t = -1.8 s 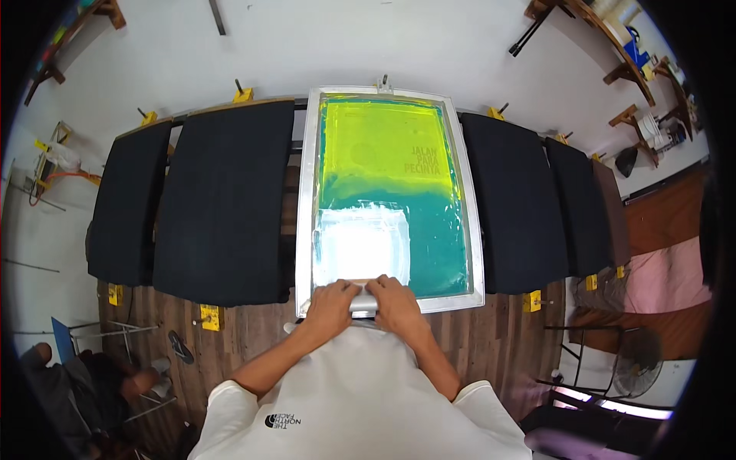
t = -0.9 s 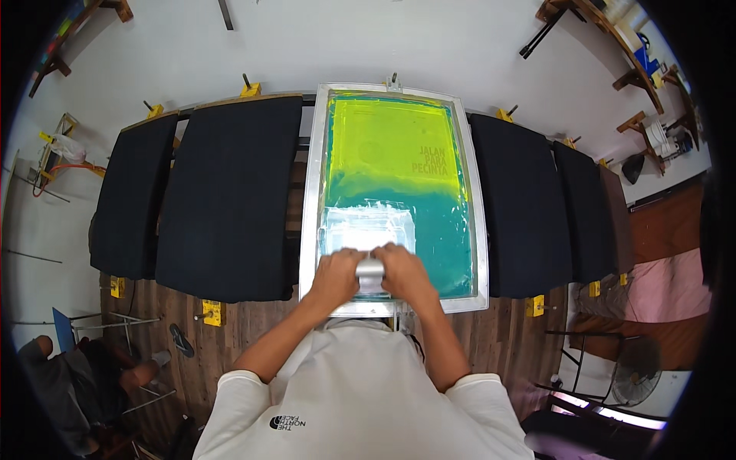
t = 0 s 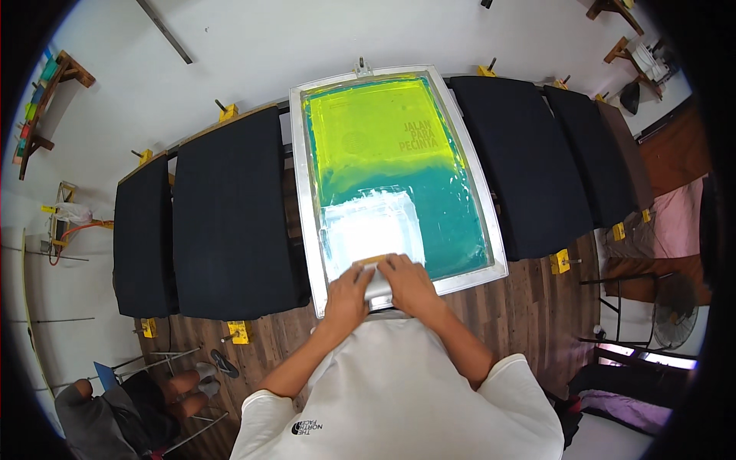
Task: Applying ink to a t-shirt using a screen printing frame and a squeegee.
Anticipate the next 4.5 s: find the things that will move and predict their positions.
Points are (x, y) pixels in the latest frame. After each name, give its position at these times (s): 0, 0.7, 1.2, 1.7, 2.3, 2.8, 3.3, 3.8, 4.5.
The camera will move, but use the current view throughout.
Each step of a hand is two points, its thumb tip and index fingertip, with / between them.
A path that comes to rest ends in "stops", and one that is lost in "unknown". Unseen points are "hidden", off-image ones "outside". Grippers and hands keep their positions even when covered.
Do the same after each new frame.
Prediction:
squeegee with aluminium handle: (377, 279) (380, 279) (373, 253) (374, 255) (372, 246) (373, 255) (376, 257) (374, 263) (379, 269)
left hand: (359, 293)/(369, 267) (363, 298)/(374, 271) (357, 270)/(367, 243) (356, 264)/(366, 239) (354, 261)/(367, 233) (356, 271)/(370, 247) (359, 273)/(371, 246) (359, 282)/(370, 253) (358, 285)/(371, 256)
right hand: (395, 288)/(383, 270) (402, 289)/(388, 269) (392, 261)/(378, 242) (390, 255)/(380, 238) (391, 254)/(377, 234) (394, 268)/(379, 246) (396, 269)/(380, 247) (396, 275)/(380, 252) (398, 276)/(382, 255)

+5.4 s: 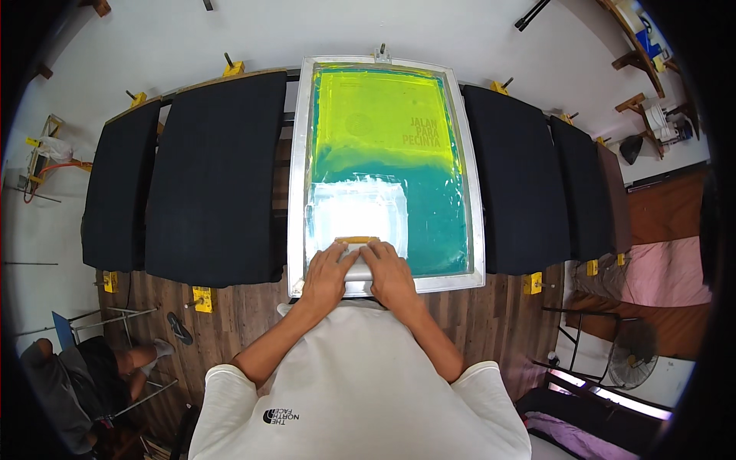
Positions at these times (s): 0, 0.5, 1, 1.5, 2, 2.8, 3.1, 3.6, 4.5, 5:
squeegee with aluminium handle: (358, 260) (360, 263) (360, 270) (360, 270) (361, 274) (361, 211) (362, 253) (358, 210) (356, 217) (361, 258)
left hand: (337, 278)/(355, 250) (338, 281)/(356, 253) (338, 285)/(357, 257) (334, 288)/(357, 262) (338, 292)/(360, 268) (340, 216)/(354, 201) (342, 264)/(355, 245) (341, 217)/(352, 204) (336, 222)/(351, 208) (340, 264)/(357, 248)
right hand: (376, 274)/(367, 251) (378, 276)/(367, 254) (380, 279)/(368, 259) (376, 280)/(368, 264) (378, 284)/(368, 268) (376, 216)/(367, 203) (381, 266)/(369, 242) (374, 215)/(366, 203) (373, 223)/(365, 208) (378, 260)/(370, 249)

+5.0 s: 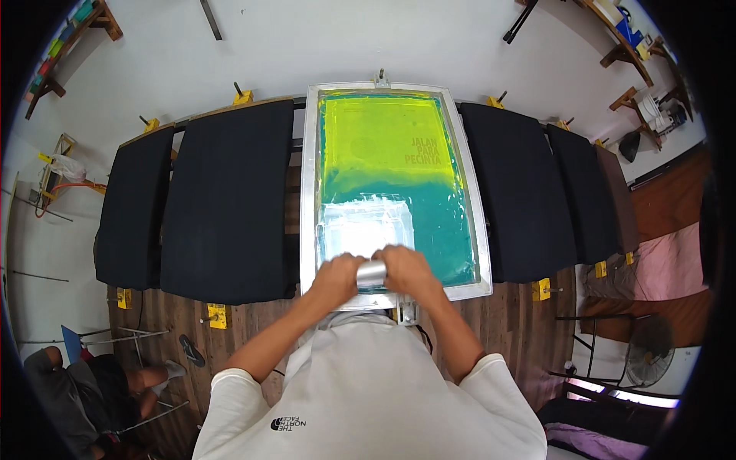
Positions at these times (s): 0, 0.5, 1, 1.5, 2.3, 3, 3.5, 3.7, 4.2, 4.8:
squeegee with aluminium handle: (370, 273) (371, 247) (376, 262) (372, 285) (369, 270) (363, 254) (371, 242) (369, 253) (374, 238) (352, 237)
left hand: (351, 279)/(367, 264) (350, 254)/(364, 240) (355, 271)/(364, 262) (352, 299)/(366, 277) (352, 275)/(363, 260) (346, 254)/(362, 241) (353, 247)/(357, 232) (357, 262)/(362, 239) (350, 246)/(364, 232) (331, 248)/(340, 235)
right hand: (387, 274)/(379, 264) (386, 255)/(377, 238) (390, 265)/(381, 256) (389, 292)/(380, 272) (383, 275)/(379, 258) (376, 262)/(367, 244) (384, 260)/(367, 232) (386, 271)/(370, 244) (391, 247)/(374, 229) (373, 243)/(357, 230)

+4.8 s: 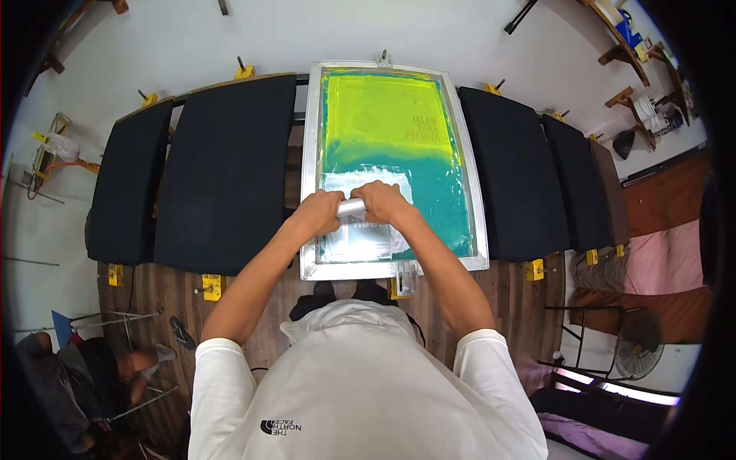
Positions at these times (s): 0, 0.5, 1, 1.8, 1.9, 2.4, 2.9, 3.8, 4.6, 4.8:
squeegee with aluminium handle: (351, 208) (368, 237) (363, 189) (387, 225) (387, 223) (370, 239) (364, 214) (367, 243) (368, 265) (365, 215)
left hand: (330, 218)/(339, 206) (368, 256)/(353, 239) (349, 200)/(353, 191) (364, 222)/(379, 220) (362, 224)/(374, 219) (351, 245)/(366, 225) (346, 222)/(361, 206) (346, 252)/(360, 232) (347, 271)/(365, 246) (349, 220)/(362, 207)
right hand: (371, 214)/(355, 202) (375, 224)/(360, 229) (383, 195)/(366, 187) (397, 242)/(393, 228) (396, 238)/(390, 223) (387, 253)/(374, 227) (384, 222)/(373, 207) (381, 250)/(370, 233) (386, 270)/(375, 249) (382, 217)/(373, 207)

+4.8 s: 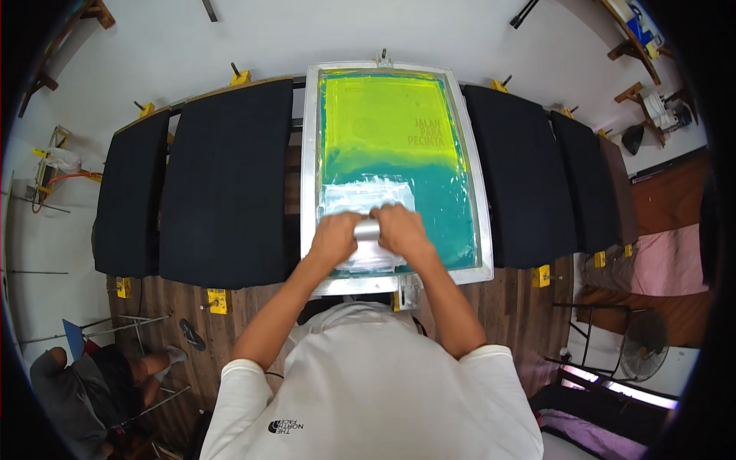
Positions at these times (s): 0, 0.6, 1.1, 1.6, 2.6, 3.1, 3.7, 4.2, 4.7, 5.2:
squeegee with aluminium handle: (367, 229) (370, 255) (378, 272) (370, 225) (375, 273) (371, 231) (368, 224) (369, 237) (368, 242) (367, 244)
left hand: (351, 234)/(364, 220) (351, 263)/(368, 241) (359, 280)/(373, 262) (350, 233)/(362, 215) (355, 281)/(369, 258) (354, 238)/(365, 220) (349, 232)/(366, 212) (348, 250)/(365, 227) (349, 254)/(364, 231) (346, 260)/(365, 234)
right hand: (384, 230)/(375, 219) (388, 254)/(374, 243) (396, 284)/(384, 260) (386, 232)/(374, 212) (393, 286)/(381, 261) (387, 240)/(377, 219) (386, 232)/(374, 216) (386, 247)/(373, 226) (388, 253)/(373, 229) (385, 258)/(373, 235)

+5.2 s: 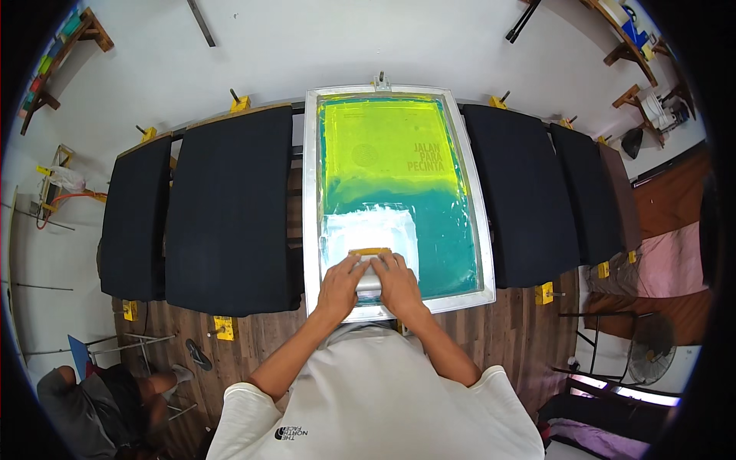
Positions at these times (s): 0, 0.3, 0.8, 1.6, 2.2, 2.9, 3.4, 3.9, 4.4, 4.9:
squeegee with aluminium handle: (369, 270) (370, 272) (371, 280) (372, 288) (373, 295) (376, 295) (370, 252) (375, 302) (373, 276) (373, 263)
left hand: (349, 287)/(366, 260) (351, 286)/(366, 263) (352, 297)/(369, 270) (351, 303)/(368, 279) (351, 315)/(370, 286) (354, 310)/(371, 282) (350, 259)/(364, 239) (353, 309)/(369, 289) (353, 292)/(370, 266) (354, 274)/(370, 253)
right hand: (387, 283)/(375, 261) (386, 284)/(376, 263) (388, 286)/(377, 270) (393, 299)/(377, 277) (391, 306)/(379, 286) (394, 303)/(380, 284) (386, 256)/(376, 238) (392, 305)/(383, 289) (389, 288)/(379, 270) (388, 266)/(378, 256)

